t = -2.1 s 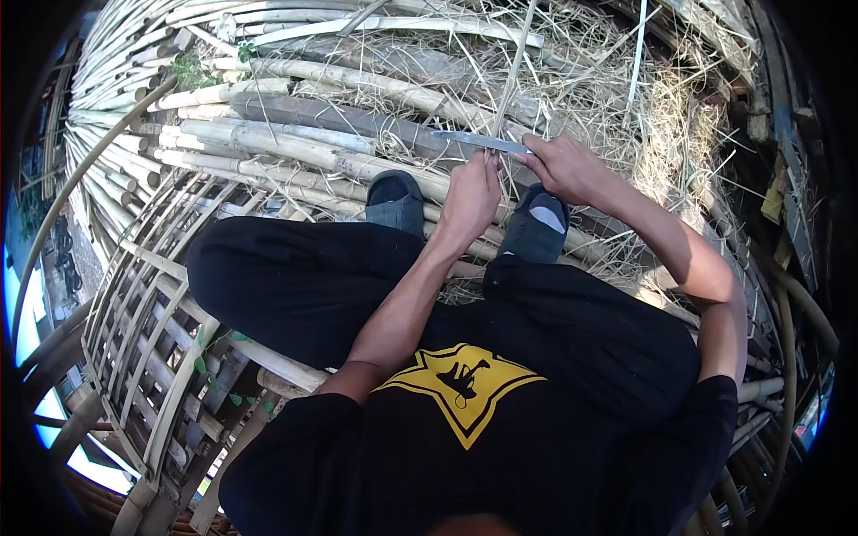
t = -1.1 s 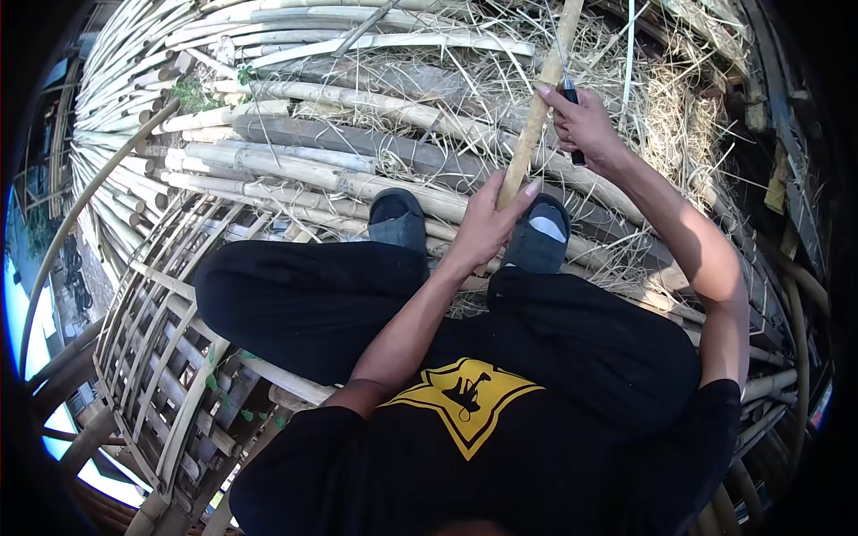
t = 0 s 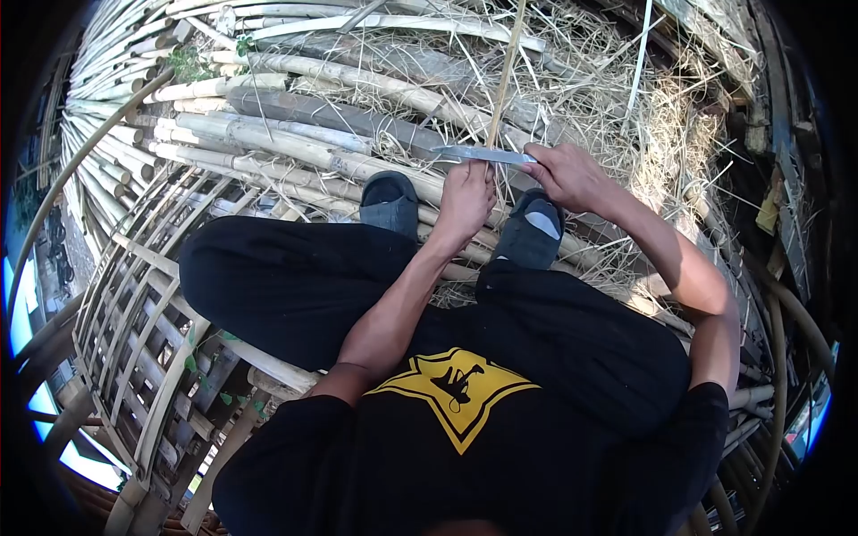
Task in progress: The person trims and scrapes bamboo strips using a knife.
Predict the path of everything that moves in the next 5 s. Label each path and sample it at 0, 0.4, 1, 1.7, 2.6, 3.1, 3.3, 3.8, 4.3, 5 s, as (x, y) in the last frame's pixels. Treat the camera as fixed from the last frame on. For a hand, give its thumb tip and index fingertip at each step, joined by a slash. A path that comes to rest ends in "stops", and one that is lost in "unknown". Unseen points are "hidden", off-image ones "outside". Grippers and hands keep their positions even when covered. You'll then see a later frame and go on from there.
knife with black handle: (509, 158) (759, 54) (512, 156) (528, 121) (550, 103) (516, 146) (614, 58) (586, 58) (589, 89) (526, 44)
flat bamboo strip: (503, 91) (514, 97) (512, 100) (510, 128) (525, 127) (514, 120) (529, 123) (517, 125) (522, 117) (502, 40)
left hand: (480, 145)/(486, 179) (490, 151)/(496, 188) (486, 155)/(489, 191) (496, 170)/(491, 200) (504, 181)/(497, 207) (496, 173)/(491, 198) (506, 184)/(501, 210) (496, 183)/(491, 209) (500, 163)/(505, 197) (464, 129)/(463, 115)
right hand: (522, 167)/(534, 165) (753, 65)/(734, 80) (530, 164)/(545, 167) (544, 129)/(558, 146) (564, 117)/(575, 127) (533, 152)/(549, 155) (615, 64)/(622, 90) (599, 74)/(608, 96) (575, 91)/(570, 110) (517, 84)/(509, 66)

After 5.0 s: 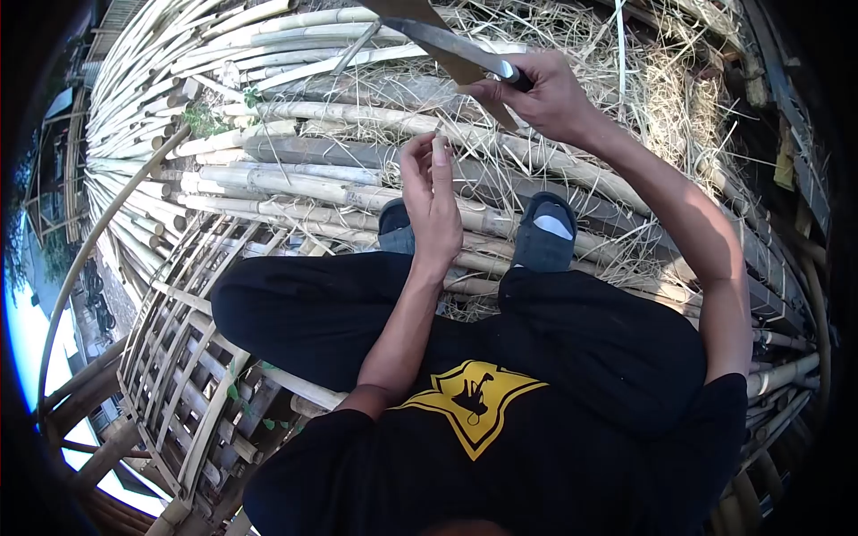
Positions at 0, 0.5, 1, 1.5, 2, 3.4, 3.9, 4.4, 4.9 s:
knife with black handle: (476, 56) (474, 117) (531, 137) (481, 143) (484, 147) (501, 145) (500, 135) (520, 121) (521, 140)
flat bamboo strip: (453, 59) (429, 104) (414, 125) (432, 139) (435, 139) (438, 141) (427, 139) (434, 140) (442, 141)
left hand: (438, 150)/(440, 136) (397, 78)/(365, 42) (284, 95)/(333, 140) (325, 125)/(363, 173) (335, 120)/(372, 170) (333, 126)/(375, 168) (319, 121)/(358, 160) (331, 119)/(367, 163) (342, 125)/(376, 171)
right hand: (476, 97)/(467, 82) (486, 125)/(469, 105) (534, 166)/(539, 156) (502, 168)/(504, 164) (489, 171)/(501, 173) (508, 161)/(523, 170) (509, 152)/(525, 168) (517, 134)/(536, 147) (529, 148)/(544, 158)

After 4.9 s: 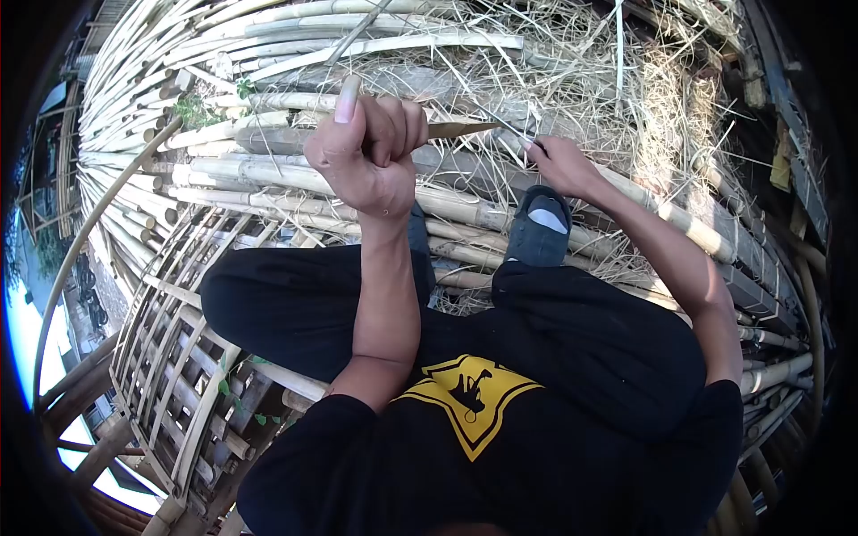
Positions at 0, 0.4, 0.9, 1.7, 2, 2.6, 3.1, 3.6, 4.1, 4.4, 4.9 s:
knife with black handle: (517, 133) (532, 142) (509, 128) (483, 129) (546, 70) (489, 130) (493, 117) (538, 88) (525, 111) (531, 150) (574, 136)
flat bamboo strip: (440, 130) (435, 130) (432, 131) (443, 135) (442, 135) (434, 133) (453, 132) (442, 129) (435, 128) (420, 129) (376, 140)
left hand: (336, 111)/(371, 161) (327, 105)/(364, 157) (326, 116)/(352, 162) (351, 121)/(393, 82) (363, 117)/(392, 78) (329, 116)/(359, 164) (374, 125)/(397, 79) (351, 113)/(385, 69) (337, 104)/(372, 153) (301, 108)/(335, 158) (149, 236)/(211, 262)
right hand: (525, 141)/(540, 151) (537, 154)/(548, 157) (527, 141)/(539, 153) (496, 148)/(511, 166) (537, 104)/(534, 116) (510, 141)/(526, 152) (505, 134)/(522, 138) (547, 112)/(556, 129) (540, 134)/(543, 145) (533, 152)/(544, 156) (574, 140)/(582, 151)

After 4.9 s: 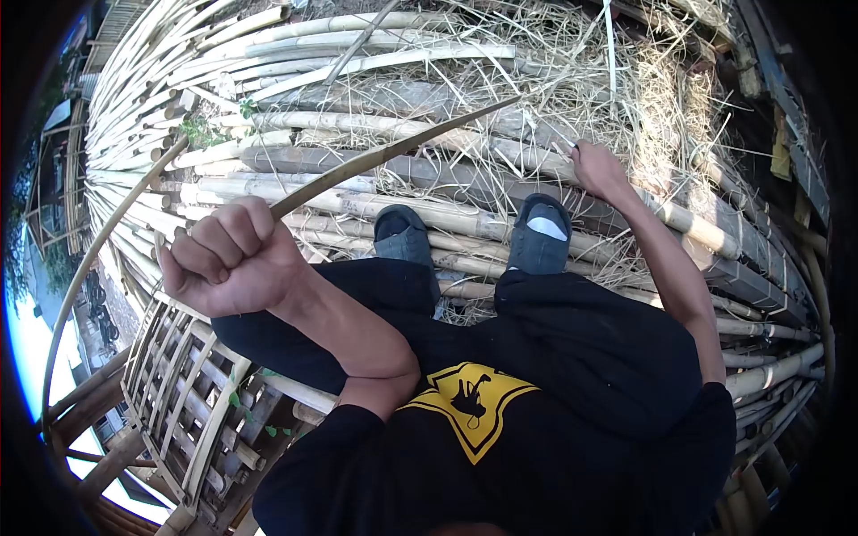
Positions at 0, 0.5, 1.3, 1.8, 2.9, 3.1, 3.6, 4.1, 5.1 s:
knife with black handle: (570, 142) (547, 106) (593, 38) (510, 75) (497, 124) (512, 77) (515, 85) (506, 111) (528, 61)
flat bamboo strip: (365, 161) (441, 179) (520, 137) (483, 131) (488, 144) (491, 138) (495, 139) (492, 146) (492, 136)
left hand: (159, 255)/(216, 279) (265, 341)/(316, 322) (515, 199)/(502, 202) (501, 163)/(499, 175) (484, 180)/(472, 180) stops
right hand: (569, 146)/(579, 156) (539, 97)/(529, 127) (568, 47)/(568, 66) (527, 102)/(548, 113) (515, 130)/(537, 143) (527, 100)/(549, 117) (530, 95)/(556, 112) (527, 112)/(552, 127) (546, 78)/(569, 101)

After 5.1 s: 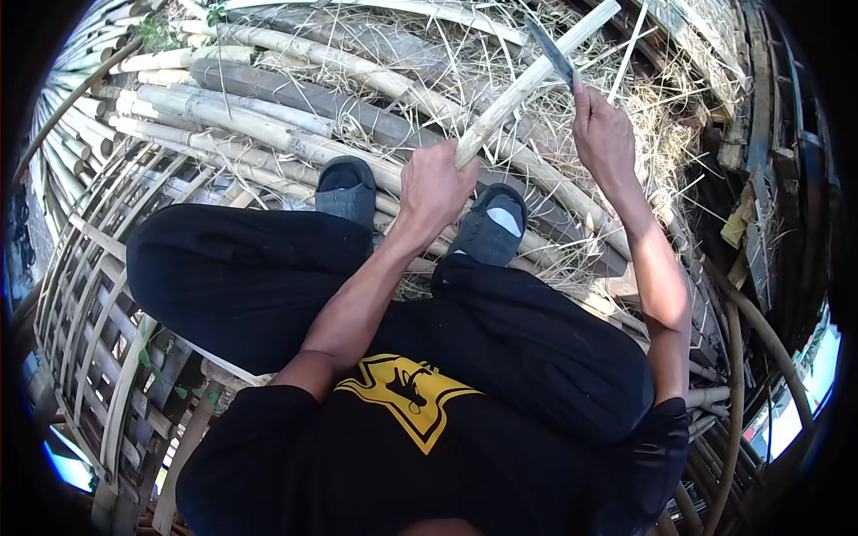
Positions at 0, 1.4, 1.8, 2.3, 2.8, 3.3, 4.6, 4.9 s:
knife with black handle: (560, 63) (554, 74) (514, 105) (549, 68) (534, 78) (497, 111) (487, 109) (502, 105)
flat bamboo strip: (493, 118) (491, 114) (481, 119) (489, 115) (488, 119) (476, 132) (473, 122) (479, 125)
right hand: (574, 87)/(580, 114) (561, 96)/(578, 123) (527, 119)/(550, 145) (556, 92)/(567, 118) (548, 96)/(554, 117) (520, 127)/(533, 143) (503, 129)/(516, 145) (513, 127)/(523, 122)

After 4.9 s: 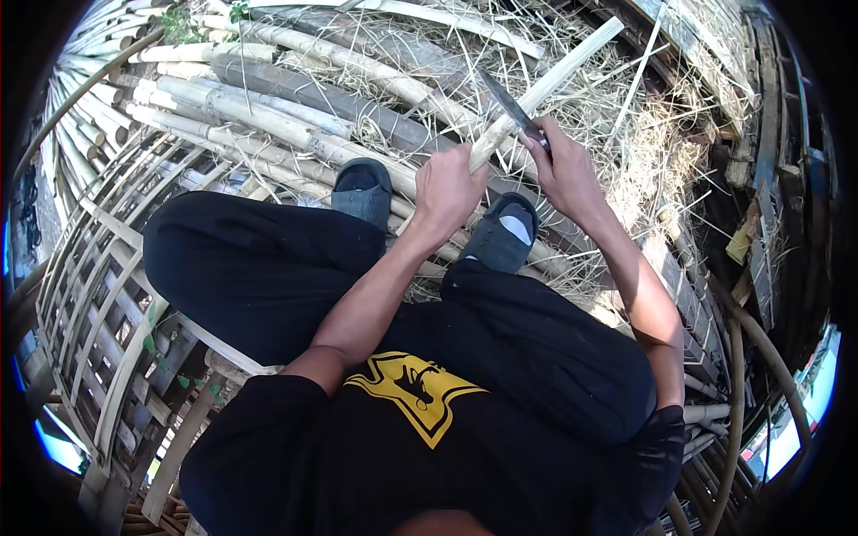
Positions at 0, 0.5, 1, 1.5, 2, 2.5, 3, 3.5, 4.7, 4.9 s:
knife with black handle: (519, 115) (506, 127) (530, 113) (569, 126) (536, 149) (573, 119) (539, 122) (509, 144) (549, 91) (713, 91)
flat bamboo strip: (496, 134) (491, 145) (482, 137) (508, 118) (509, 122) (524, 127) (512, 135) (492, 138) (484, 132) (489, 118)
left hand: (482, 165)/(466, 163) (484, 172)/(467, 168) (469, 161)/(454, 159) (505, 158)/(497, 166) (514, 157)/(530, 150) (526, 176)/(516, 189) (510, 155)/(510, 164) (509, 164)/(502, 156) (490, 155)/(482, 148) (498, 154)/(487, 158)
right hand: (529, 137)/(539, 133) (503, 143)/(527, 148) (531, 123)/(535, 160) (553, 119)/(546, 129) (548, 120)/(508, 141) (568, 101)/(544, 116) (538, 129)/(534, 144) (528, 156)/(538, 163) (559, 107)/(572, 132) (702, 97)/(693, 122)

